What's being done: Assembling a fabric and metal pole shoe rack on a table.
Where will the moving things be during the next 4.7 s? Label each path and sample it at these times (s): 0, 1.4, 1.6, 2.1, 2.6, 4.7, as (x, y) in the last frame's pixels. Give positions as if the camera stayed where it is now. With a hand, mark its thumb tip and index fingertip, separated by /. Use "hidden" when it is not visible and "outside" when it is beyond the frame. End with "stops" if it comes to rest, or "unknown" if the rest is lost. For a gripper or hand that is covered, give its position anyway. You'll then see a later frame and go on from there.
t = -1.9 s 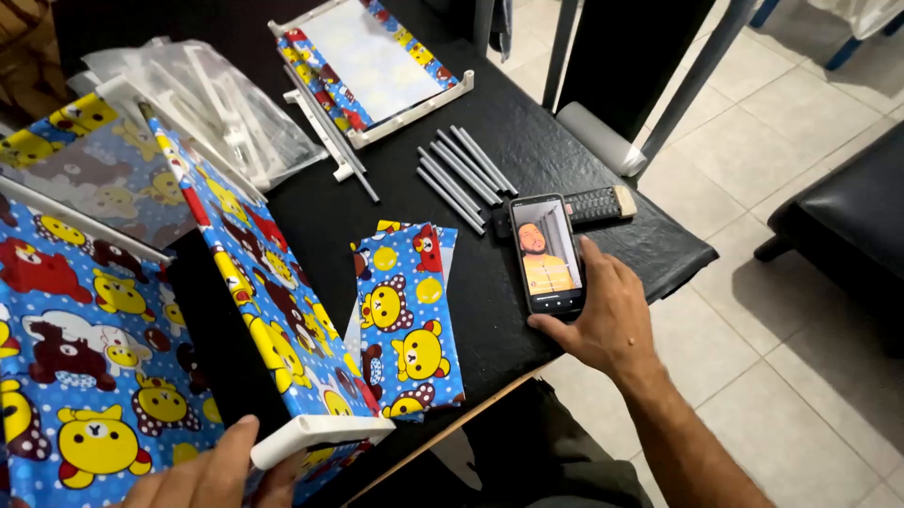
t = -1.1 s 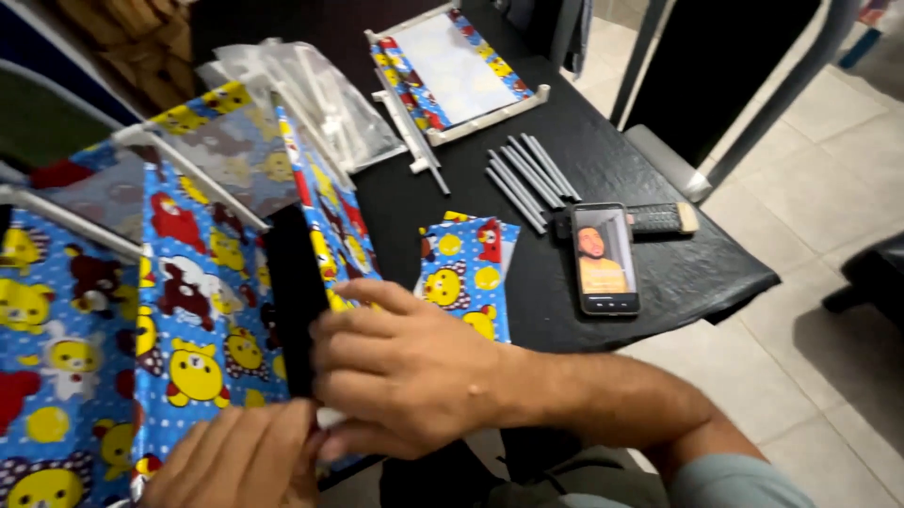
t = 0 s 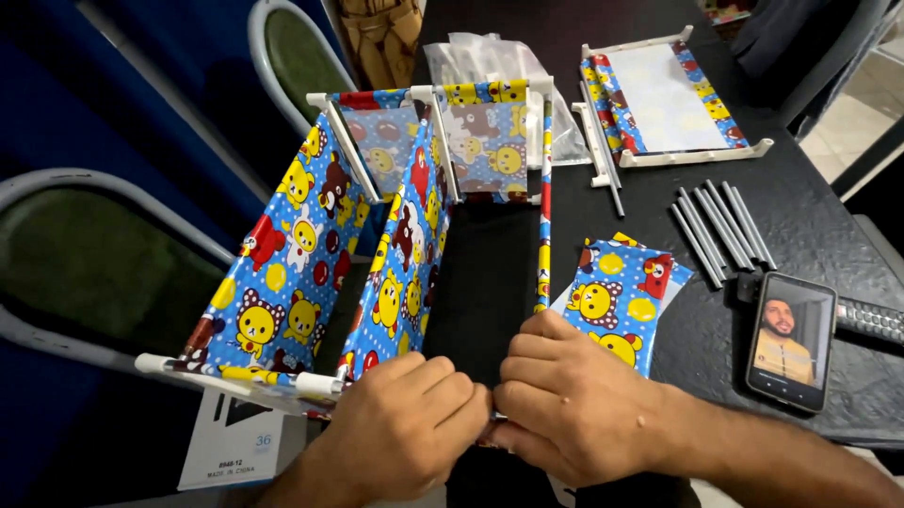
partly assembled blue cartoon fabric shoe rack: (388, 254) (347, 276) (312, 290) (244, 226) (282, 147) (331, 163)
fabric shelf with white plastic ends: (545, 233) (522, 228) (520, 238) (511, 130) (542, 96) hidden
blue fabric panel with brown and yellow bears: (484, 141) (436, 148) (435, 163) hidden hidden hidden
blue fabric panel with red bear: hidden (453, 419) (388, 400) (353, 211) (379, 125) (458, 302)
short gray metal pole: hidden hidden (459, 271) outside outside hidden
left hand: (494, 409)/(469, 412) (472, 353)/(443, 368) (435, 277)/(399, 306) (338, 205)/(365, 233) (504, 320)/(464, 332) (449, 346)/(447, 325)
right hand: (482, 428)/(520, 417) (515, 411)/(490, 356) (545, 453)/(525, 429) (474, 352)/(509, 342) (488, 324)/(533, 321) unknown

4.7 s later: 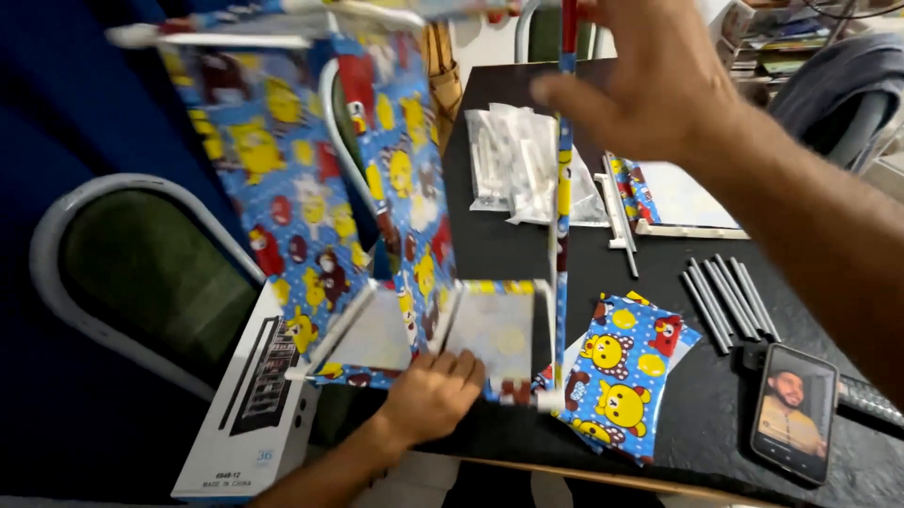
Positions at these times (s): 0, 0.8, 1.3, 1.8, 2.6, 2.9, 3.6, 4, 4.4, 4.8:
partly assembled blue cartoon fabric shoe rack: (395, 198) (398, 230) (407, 250) (406, 254) (407, 265) (398, 263) (340, 232) (370, 216) stops
fabric shelf with white plastic ends: hidden (528, 208) (541, 223) (533, 230) (536, 234) (535, 234) (521, 216) (552, 193) (561, 193) (568, 189)
blue fabric panel with brown and yellow bears: hidden (452, 364) (465, 362) (467, 362) (471, 374) (462, 365) (396, 203) (438, 209) (445, 209) (447, 208)
blue fabric panel with red bear: (492, 339) (451, 117) (483, 166) (475, 166) (475, 171) (470, 169) (484, 194) hidden hidden hidden
short gray metal pole: hidden (459, 63) (495, 113) (481, 117) (479, 121) hidden hidden hidden hidden hidden
short gray metal pole: hidden hidden hidden hidden hidden hidden (394, 90) (452, 70) (462, 70) (465, 70)
left hand: (479, 380)/(478, 360) (417, 362)/(431, 360) (423, 338)/(447, 322) (508, 329)/(486, 332) (511, 326)/(492, 331) (499, 306)/(481, 309) (443, 277)/(442, 301) (509, 368)/(486, 371) (514, 372)/(493, 374) (516, 369)/(493, 376)

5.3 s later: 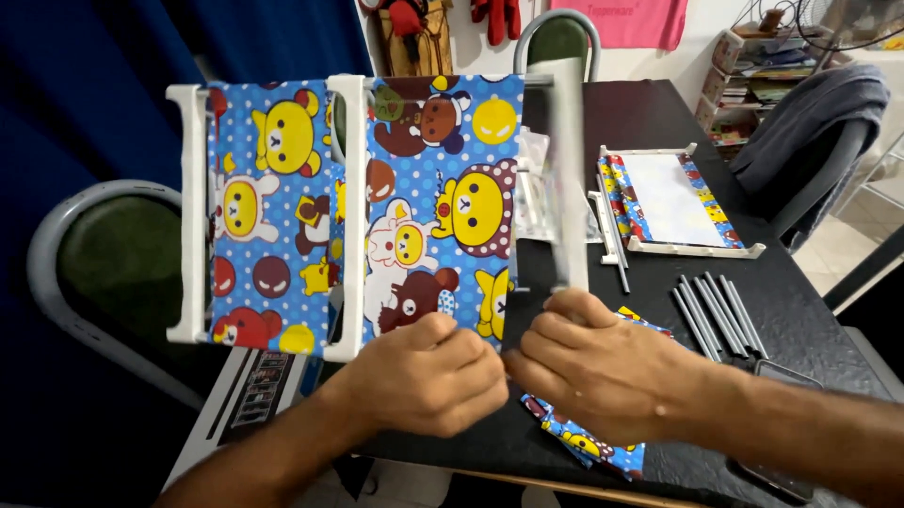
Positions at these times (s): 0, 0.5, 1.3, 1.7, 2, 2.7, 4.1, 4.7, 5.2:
partly assembled blue cartoon fabric shoe rack: (353, 214) (338, 215) (378, 204) (368, 224) (368, 234) (378, 263) (329, 266) (344, 270) (361, 282)
fabric shelf with white plastic ends: (568, 190) (559, 334) (658, 187) (767, 134) (670, 159) (658, 163) stops
blue fabric panel with brown and yellow bears: (441, 209) (441, 208) (463, 184) (436, 200) (429, 206) (519, 236) (677, 336) (588, 331) (588, 331)
blue fabric panel with red bear: hidden (508, 214) (529, 198) (511, 195) (510, 188) (484, 140) (466, 179) (468, 185) (467, 188)
short gray metal pole: hidden hidden (540, 254) (521, 249) (522, 242) hidden hidden (483, 236) (479, 235)
short gray metal pole: hidden hidden hidden (520, 142) (519, 138) hidden hidden (470, 136) (473, 141)
short gray metal pole: (463, 82) (444, 84) (428, 91) (421, 94) (414, 113) (501, 167) (369, 318) (452, 362) (477, 386)
short gray metal pole: hidden (456, 370) (453, 351) (437, 382) (445, 389) hidden (445, 445) (471, 448) (483, 447)
left hand: (501, 370)/(482, 379) (487, 353)/(469, 371) (489, 347)/(479, 356) (475, 386)/(473, 384) (482, 391)/(476, 392) (508, 393)/(502, 393) (349, 379)/(332, 388) (395, 409)/(372, 412) (392, 432)/(382, 417)
right hand: (534, 383)/(525, 370) (589, 354)/(581, 308) (759, 244)/(756, 242) (853, 179)/(844, 186) (714, 226)/(712, 232) (526, 324)/(546, 337) (719, 342)/(717, 363) (617, 370)/(651, 341) (482, 399)/(519, 391)

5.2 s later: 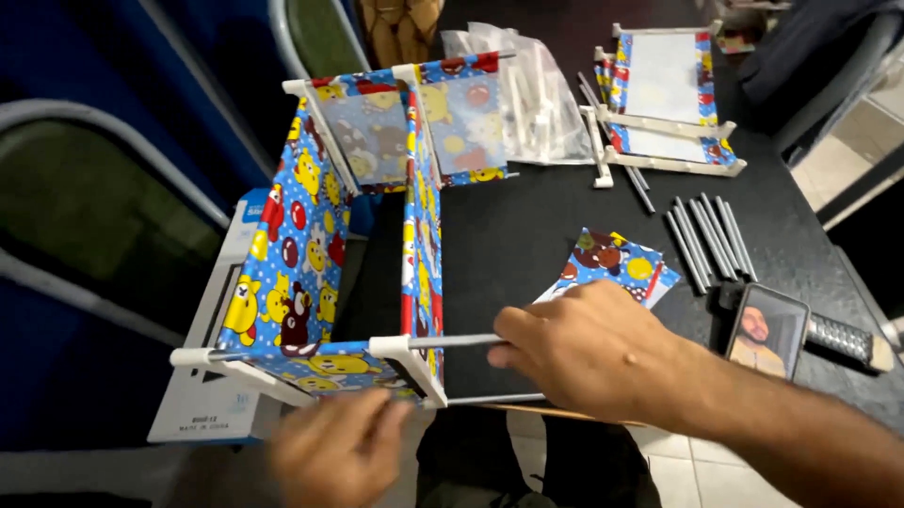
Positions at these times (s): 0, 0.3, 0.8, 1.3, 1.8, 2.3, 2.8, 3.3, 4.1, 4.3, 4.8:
partly assembled blue cartoon fabric shoe rack: (353, 240) (354, 252) (289, 181) (245, 174) (254, 92) (332, 204) (333, 253) (351, 246) (379, 242) (389, 245) (372, 255)
blue fabric panel with red bear: (463, 123) (456, 131) hidden hidden hidden (495, 189) (458, 318) (518, 321) (622, 300) stops
short gray metal pole: (480, 178) (479, 187) hidden hidden hidden (507, 22) (448, 277) (460, 294) (555, 341) (545, 347) (582, 333)
short gray metal pole: (469, 62) (460, 65) hidden hidden hidden hidden hidden (532, 380) (533, 407) (546, 409) (539, 404)
short gray metal pole: (487, 340) (476, 355) (501, 398) (468, 363) (481, 250) (466, 196) (453, 147) (492, 165) (512, 189) (514, 189) (495, 181)
short gray metal pole: (497, 399) (490, 412) (530, 283) (480, 202) (486, 104) (434, 62) (383, 22) (442, 44) (508, 74) (512, 73) (478, 66)
left hand: (405, 393)/(393, 377) (420, 184)/(366, 212) (313, 29)/(283, 45) outside (304, 39)/(299, 24) (467, 312)/(433, 288) (309, 394)/(293, 407) (365, 350)/(349, 301) (448, 371)/(428, 334) (480, 378)/(458, 338) (455, 381)/(429, 370)
right hand: (493, 353)/(531, 342) (486, 369)/(525, 361) (523, 415)/(533, 400) (541, 410)/(525, 311) (450, 503)/(430, 433) (583, 261)/(542, 219) (511, 319)/(544, 334) (571, 319)/(603, 344) (682, 278)/(655, 270) (535, 382)/(563, 361) (611, 348)/(586, 334)

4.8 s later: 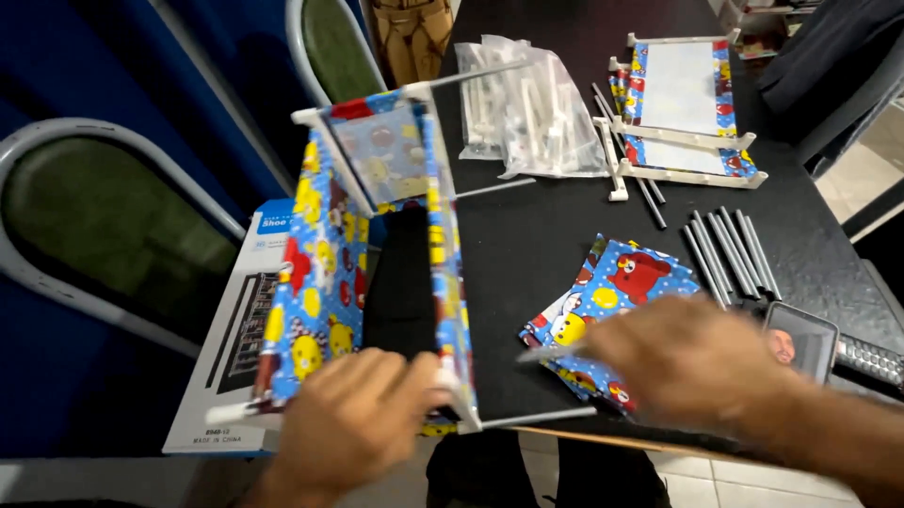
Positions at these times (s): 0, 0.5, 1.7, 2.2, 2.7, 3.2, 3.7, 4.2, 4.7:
partly assembled blue cartoon fabric shoe rack: (370, 261) (377, 264) (335, 243) (321, 175) (367, 127) (301, 168) (368, 197) (344, 181) (358, 220)
short gray metal pole: (586, 346) (712, 251) (651, 250) stops
short gray metal pole: (537, 418) (545, 418) (575, 400) (697, 225) hidden hidden hidden hidden hidden
short gray metal pole: (494, 188) (537, 192) (553, 215) (584, 235) (530, 251) (504, 308) (513, 334) (723, 218) (681, 237)
short gray metal pole: (477, 73) (484, 79) (534, 79) (554, 92) (552, 107) (511, 199) (512, 289) (495, 293) (514, 316)
left hand: (450, 391)/(425, 379) (445, 404)/(426, 370) (518, 388)/(504, 388) (473, 331)/(461, 325) (252, 123)/(302, 117) (463, 339)/(460, 284) (461, 342)/(472, 308) (422, 323)/(427, 298) (393, 247)/(379, 214)
right hand: (618, 363)/(592, 348) (716, 251)/(716, 229) (587, 390)/(594, 380) (695, 245)/(711, 198) (540, 257)/(532, 250) (520, 313)/(513, 316) (517, 337)/(541, 338) (730, 240)/(731, 216) (548, 315)/(538, 297)

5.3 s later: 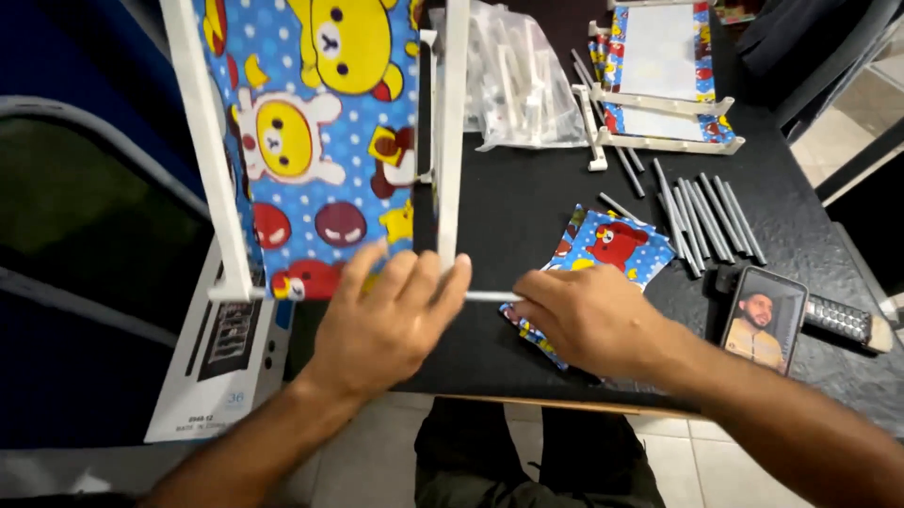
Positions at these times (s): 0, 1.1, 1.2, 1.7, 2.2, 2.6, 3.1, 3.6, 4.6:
partly assembled blue cartoon fabric shoe rack: (332, 148) (344, 200) (353, 197) (354, 194) (317, 177) (318, 195) (335, 186) (362, 190) (370, 206)
short gray metal pole: (516, 298) (562, 361) (565, 358) (564, 361) (635, 335) (693, 202) hidden hidden hidden
left hand: (445, 290)/(463, 264) (494, 342)/(491, 349) (497, 340)/(497, 345) (494, 340)/(501, 342) (477, 323)/(466, 323) (469, 359)/(491, 354) (492, 358)/(485, 353) (478, 348)/(458, 375) (479, 393)/(451, 404)
right hand: (516, 311)/(531, 303) (544, 367)/(564, 345) (548, 357)/(568, 342) (561, 372)/(578, 365) (604, 341)/(669, 365) (679, 211)/(692, 222) (499, 388)/(515, 321) (498, 383)/(493, 355) (491, 386)/(484, 363)

